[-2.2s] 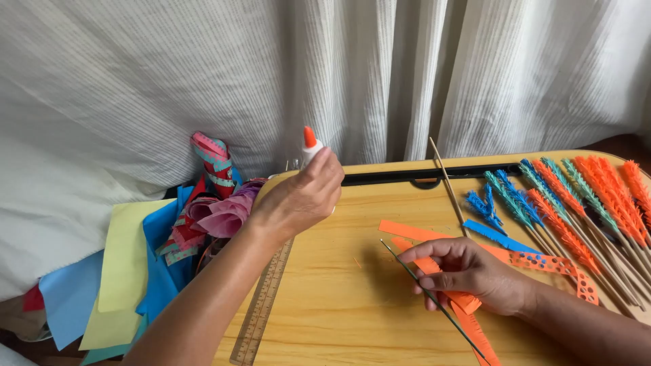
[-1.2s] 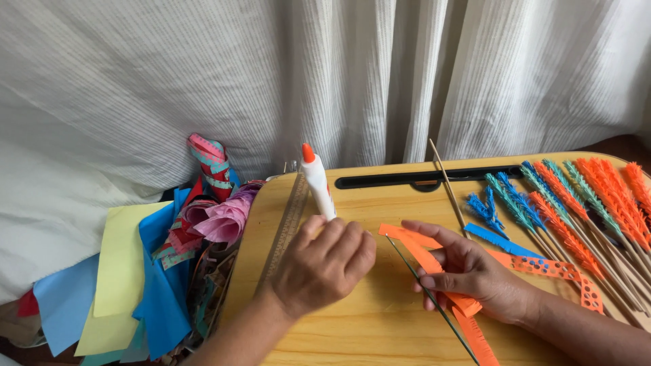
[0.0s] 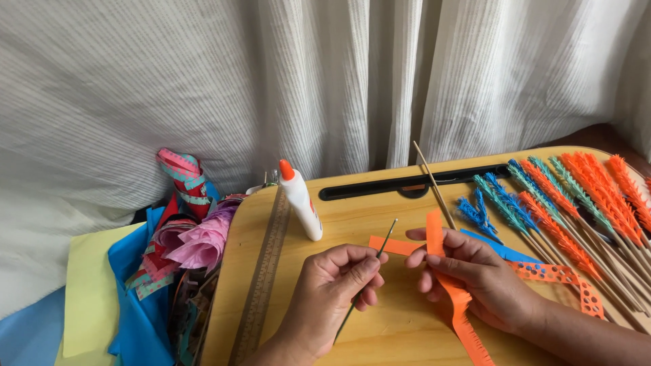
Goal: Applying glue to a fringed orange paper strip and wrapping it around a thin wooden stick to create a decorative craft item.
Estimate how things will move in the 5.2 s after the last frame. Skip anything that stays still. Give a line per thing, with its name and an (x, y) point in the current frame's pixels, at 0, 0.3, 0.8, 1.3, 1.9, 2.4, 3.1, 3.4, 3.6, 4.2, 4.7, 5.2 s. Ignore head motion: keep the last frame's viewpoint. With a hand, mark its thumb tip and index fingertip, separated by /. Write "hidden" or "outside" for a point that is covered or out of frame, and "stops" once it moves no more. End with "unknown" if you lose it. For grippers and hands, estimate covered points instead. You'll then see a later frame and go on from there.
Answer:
thin green stick: (366, 280) (368, 270) (362, 277) (363, 274) (368, 269) (366, 265) (367, 276) (366, 275) (365, 272) (368, 268) (359, 260) (358, 260)
long fringed orange paper strip: (461, 315) (464, 321) (434, 345) (447, 353) (461, 350) (459, 345) (476, 329) (476, 329) (476, 329) (476, 329) (476, 329) (482, 321)
short fringed blue paper strip: (503, 249) (503, 249) (503, 249) (503, 249) (503, 249) (503, 249) (482, 243) (486, 234) (489, 231) (501, 198) (508, 234) (508, 234)
orange paper strip with punched holes: (515, 269) (515, 269) (515, 269) (515, 269) (515, 269) (515, 269) (515, 269) (504, 266) (492, 257) (472, 232) (403, 246) (403, 246)
left hand: (377, 261)/(385, 262) (376, 272)/(383, 255) (369, 267)/(377, 257) (367, 258)/(371, 259) (373, 270)/(378, 263) (374, 264)/(377, 260) (375, 263)/(377, 260) (374, 261)/(376, 258) (372, 260)/(374, 258) (375, 261)/(373, 263) (363, 250)/(365, 252) (365, 251)/(365, 254)
right hand: (430, 259)/(409, 235) (429, 267)/(399, 249) (408, 303)/(432, 323) (415, 292)/(400, 295) (415, 287)/(397, 274) (423, 277)/(399, 250) (490, 251)/(498, 246) (506, 240)/(507, 237) (493, 228)/(504, 220) (504, 192)/(502, 190) (435, 300)/(447, 277) (429, 289)/(412, 282)

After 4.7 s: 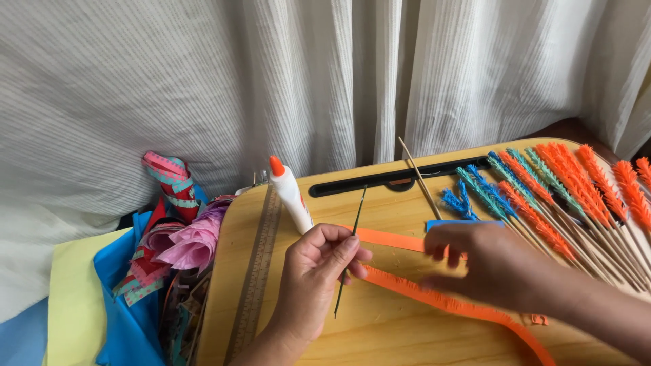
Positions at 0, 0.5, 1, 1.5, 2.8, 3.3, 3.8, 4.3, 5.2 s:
thin green stick: (350, 251) (349, 252) (353, 257) (359, 271) (387, 272) stops
long fringed orange paper strip: (458, 307) (467, 303) (480, 287) (481, 296) stops
left hand: (354, 241)/(356, 244) (355, 242)/(356, 245) (360, 247)/(360, 250) (368, 255)/(368, 257) (392, 280)/(388, 276) stops
right hand: (424, 288)/(434, 265) (418, 277)/(402, 272) (427, 250)/(406, 232) (425, 245)/(426, 223) (434, 239)/(424, 243) (435, 242)/(422, 242) (435, 243)/(420, 243) (437, 238)/(419, 237) (440, 235)/(415, 244)

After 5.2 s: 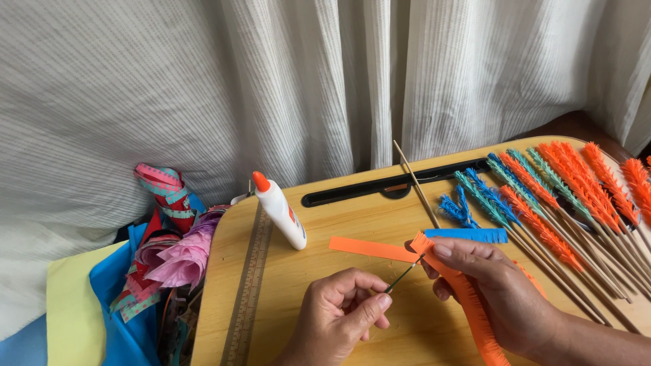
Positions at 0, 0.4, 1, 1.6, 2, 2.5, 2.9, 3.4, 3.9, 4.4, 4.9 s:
thin green stick: (386, 292) (380, 289) (378, 286) (385, 292) (389, 297) (395, 306) stops
long fringed orange paper strip: (477, 320) (481, 322) (485, 319) (487, 318) (498, 320) (475, 324) (470, 325) stops
left hand: (387, 299)/(388, 296) (383, 295)/(384, 291) (381, 293)/(381, 291) (384, 298)/(387, 295) (388, 302)/(391, 302) (394, 309)/(397, 310) (395, 311)/(395, 313) (396, 311)/(397, 314) stops
right hand: (439, 248)/(413, 257) (436, 249)/(435, 277) (437, 255)/(421, 259) (459, 246)/(431, 263) (454, 267)/(430, 266) (449, 274)/(438, 276) (448, 281)/(439, 279) (453, 289)/(442, 284) (446, 281)/(438, 284) (444, 276)/(433, 278) (441, 279)/(437, 282)

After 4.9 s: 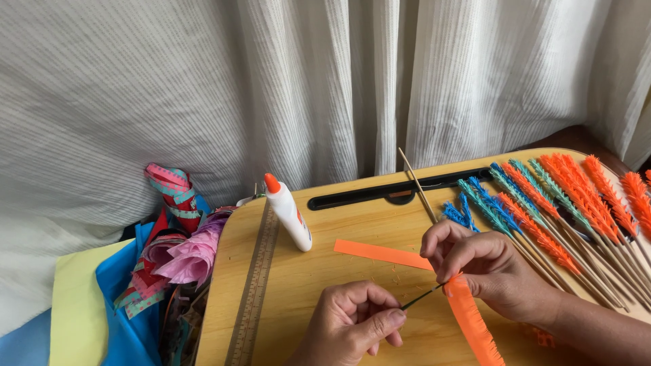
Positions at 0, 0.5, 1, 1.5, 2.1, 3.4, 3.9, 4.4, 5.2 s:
thin green stick: (401, 309) (400, 310) (399, 309) (396, 310) (399, 311) (394, 302) (394, 305) (384, 296) (379, 291)
left hand: (404, 315)/(399, 320) (404, 314)/(398, 320) (406, 316)/(397, 316) (406, 318)/(394, 316) (406, 316)/(398, 320) (401, 307)/(394, 309) (401, 309)/(394, 310) (394, 300)/(386, 301) (389, 294)/(382, 298)
right hand: (447, 282)/(443, 285) (450, 279)/(442, 283) (445, 277)/(435, 281) (452, 284)/(438, 285) (453, 285)/(440, 287) (453, 288)/(437, 284) (454, 292)/(439, 288) (468, 266)/(428, 277) (435, 273)/(425, 263)

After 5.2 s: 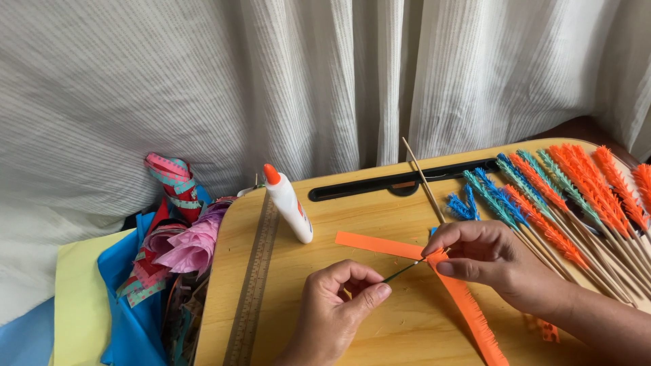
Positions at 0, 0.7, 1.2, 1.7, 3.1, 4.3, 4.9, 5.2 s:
thin green stick: (379, 284) (381, 287) (381, 286) (380, 285) (385, 291) (387, 297) (390, 303) (387, 297)
long fringed orange paper strip: (476, 320) (489, 324) (487, 321) (484, 320) (491, 321) (475, 327) stops
left hand: (390, 287)/(382, 290) (391, 290)/(385, 293) (390, 288)/(385, 292) (383, 288)/(386, 285) (386, 294)/(395, 287) (387, 300)/(397, 293) (390, 303)/(400, 298) (386, 298)/(396, 294)
right hand: (437, 266)/(427, 255) (437, 261)/(430, 262) (436, 263)/(431, 261) (436, 261)/(431, 263) (439, 257)/(436, 256) (462, 278)/(446, 274) (463, 283)/(451, 279) (460, 283)/(454, 284)

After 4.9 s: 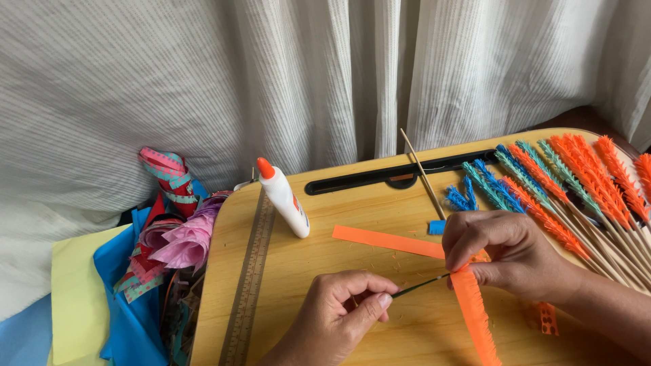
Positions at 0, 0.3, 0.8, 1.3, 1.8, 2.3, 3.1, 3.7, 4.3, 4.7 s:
thin green stick: (389, 297) (385, 291) (379, 283) (373, 273) (375, 275) (377, 276) (353, 251) (349, 260) (348, 271) (352, 273)
long fringed orange paper strip: (476, 322) (474, 321) (471, 322) (464, 325) (450, 332) (454, 333) (423, 301) (422, 300) (378, 337) (373, 340)
left hand: (389, 298)/(399, 292) (385, 292)/(395, 288) (379, 284)/(388, 281) (372, 272)/(373, 268) (371, 273)/(375, 269) (367, 269)/(373, 268) (417, 322)/(419, 319) (416, 319)/(416, 318) (377, 275)/(379, 273) (382, 277)/(386, 279)
right hand: (463, 277)/(451, 273) (460, 277)/(454, 278) (458, 284)/(449, 275) (446, 264)/(438, 268) (443, 272)/(438, 274) (439, 272)/(438, 274) (431, 276)/(430, 283) (432, 276)/(430, 279) (428, 287)/(426, 291) (427, 300)/(424, 306)

